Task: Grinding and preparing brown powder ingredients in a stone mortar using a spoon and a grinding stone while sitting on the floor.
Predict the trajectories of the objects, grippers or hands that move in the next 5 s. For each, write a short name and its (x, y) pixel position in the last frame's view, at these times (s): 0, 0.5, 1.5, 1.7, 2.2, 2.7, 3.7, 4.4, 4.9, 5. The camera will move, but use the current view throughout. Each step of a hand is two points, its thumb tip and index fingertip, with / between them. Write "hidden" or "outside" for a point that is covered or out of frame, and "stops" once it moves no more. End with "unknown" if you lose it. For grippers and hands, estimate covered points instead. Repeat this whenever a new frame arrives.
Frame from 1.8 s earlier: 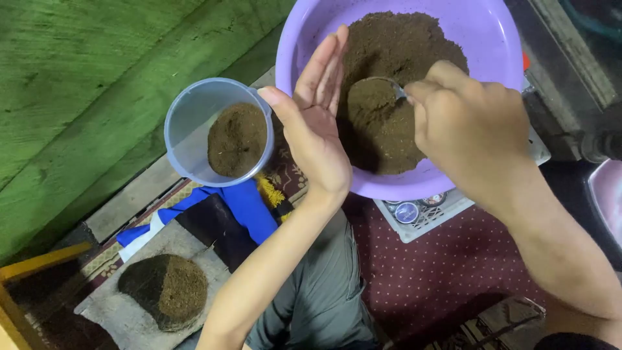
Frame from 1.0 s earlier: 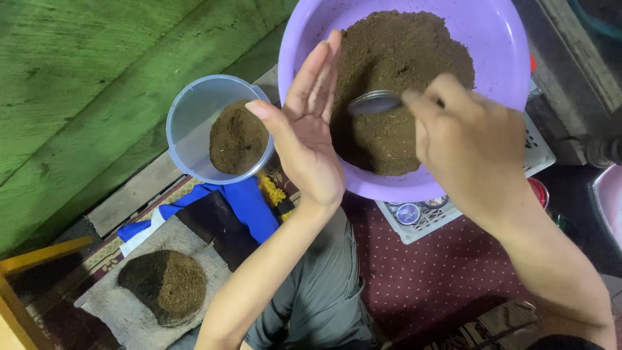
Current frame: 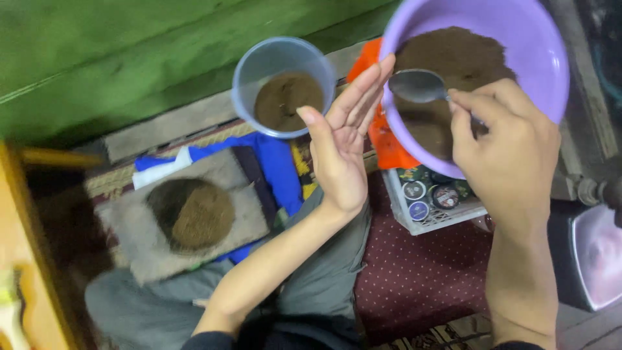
metal spoon: (433, 89) (194, 183) (205, 190) (209, 200) (214, 199) (204, 171) (224, 190) (234, 181) (241, 189) (239, 188)
left hand: (298, 116)/(379, 70) (109, 239)/(138, 186) (126, 223)/(146, 181) (126, 224)/(145, 182) (127, 224)/(147, 182) (127, 224)/(149, 182) (127, 223)/(148, 183) (128, 219)/(148, 183) stops
right hand: (460, 105)/(457, 93) (224, 183)/(218, 176) (204, 193)/(199, 194) (205, 203)/(202, 203) (210, 204)/(206, 205) (214, 168)/(207, 166) (235, 185)/(232, 180) (239, 178)/(241, 176) (246, 186)/(253, 186) (246, 184)/(251, 185)

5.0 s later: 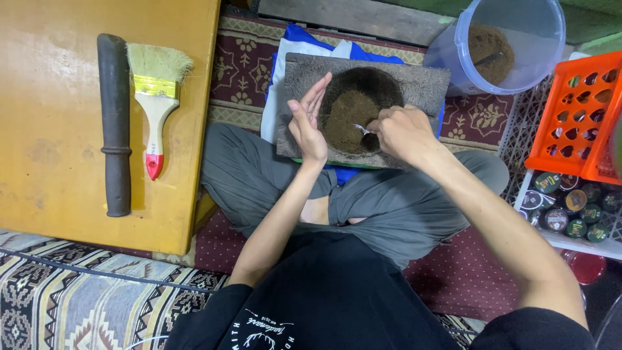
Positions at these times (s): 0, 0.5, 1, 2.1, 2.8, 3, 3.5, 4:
metal spoon: (363, 129) (376, 114) (377, 115) (617, 174) outside outside outside outside
left hand: (289, 102)/(327, 76) (281, 94)/(323, 66) (299, 83)/(350, 63) (542, 91)/outside outside outside outside outside
right hand: (377, 129)/(376, 132) (398, 115)/(390, 116) (401, 115)/(393, 112) outside outside outside outside outside

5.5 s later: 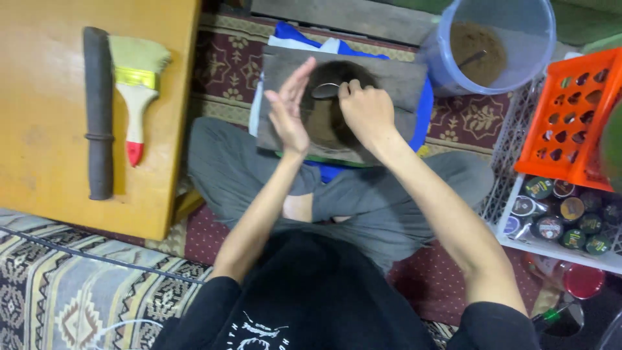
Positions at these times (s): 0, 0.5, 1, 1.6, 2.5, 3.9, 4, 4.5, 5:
metal spoon: (333, 90) (338, 109) (346, 121) (324, 115) (330, 117) (339, 122) (334, 117) (335, 114) (337, 112)
left hand: (267, 99)/(309, 66) (259, 90)/(304, 63) stops
right hand: (351, 94)/(353, 89) (339, 112)/(326, 100) (348, 126)/(334, 114) (332, 115)/(329, 113) (341, 121)/(338, 117) (352, 121)/(350, 119) (345, 116)/(345, 112) (346, 114)/(348, 109) (352, 115)/(344, 107)

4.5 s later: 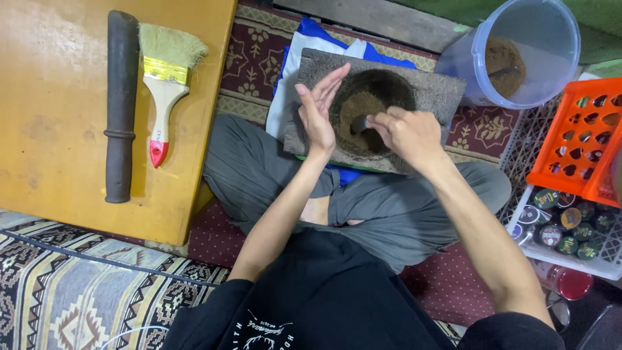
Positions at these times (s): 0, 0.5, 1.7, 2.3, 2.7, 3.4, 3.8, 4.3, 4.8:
metal spoon: (363, 122) (364, 120) (382, 113) (386, 121) (377, 113) (379, 125) (378, 130) (391, 121) (409, 122)
left hand: (297, 92)/(344, 71) (297, 91)/(345, 70) (297, 94)/(343, 73) (296, 93)/(342, 72) (297, 93)/(341, 73) (298, 96)/(343, 76) (305, 96)/(347, 77) (309, 93)/(346, 70) (331, 81)/(393, 64)
right hand: (375, 123)/(377, 118) (380, 124)/(371, 115) (397, 112)/(396, 105) (404, 127)/(402, 116) (394, 108)/(397, 105) (394, 136)/(398, 133) (393, 137)/(388, 131) (411, 127)/(405, 121) (433, 127)/(427, 127)

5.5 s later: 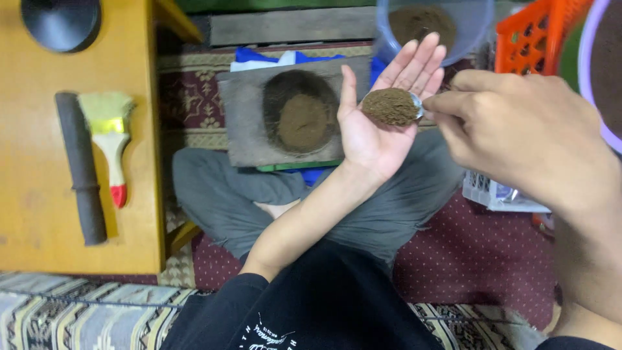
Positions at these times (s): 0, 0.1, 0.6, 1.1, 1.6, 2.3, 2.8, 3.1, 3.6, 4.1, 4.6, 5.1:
metal spoon: (416, 107) (471, 107) outside outside outside (614, 54) outside outside outside (592, 29) (302, 93) (303, 110)
left hand: (339, 62)/(413, 41) (391, 45)/(472, 32) outside outside outside outside outside outside outside (484, 14)/outside (234, 85)/(265, 56) (232, 91)/(262, 69)
right hand: (458, 113)/(450, 106) (507, 115)/(494, 108) outside outside outside outside outside outside outside (616, 64)/(616, 42) (329, 100)/(319, 92) (326, 116)/(313, 108)

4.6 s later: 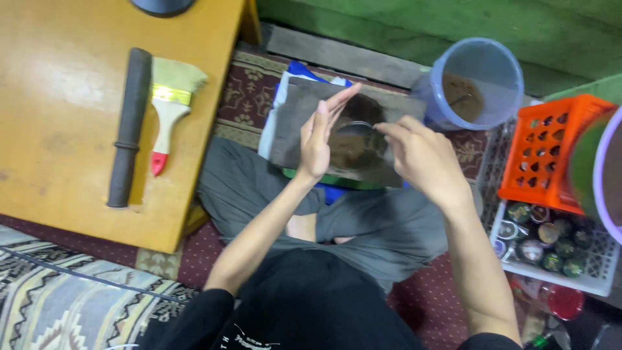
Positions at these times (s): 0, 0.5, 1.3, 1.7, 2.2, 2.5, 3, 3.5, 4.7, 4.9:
metal spoon: (365, 126) (337, 139) (343, 117) (347, 134) (349, 133) (354, 151) (353, 150) (366, 154) (355, 163) (354, 162)
left hand: (321, 100)/(355, 85) (291, 103)/(323, 93) (288, 104)/(324, 93) (287, 106)/(324, 96) (297, 110)/(331, 104) (299, 112)/(332, 106) (303, 115)/(335, 108) stops
right hand: (392, 140)/(380, 130) (358, 151)/(346, 140) (364, 132)/(354, 114) (370, 146)/(359, 130) (366, 139)/(361, 132) (367, 154)/(366, 154) (364, 156)/(360, 141) (374, 147)/(371, 145) (362, 161)/(361, 154) (365, 159)/(362, 154)

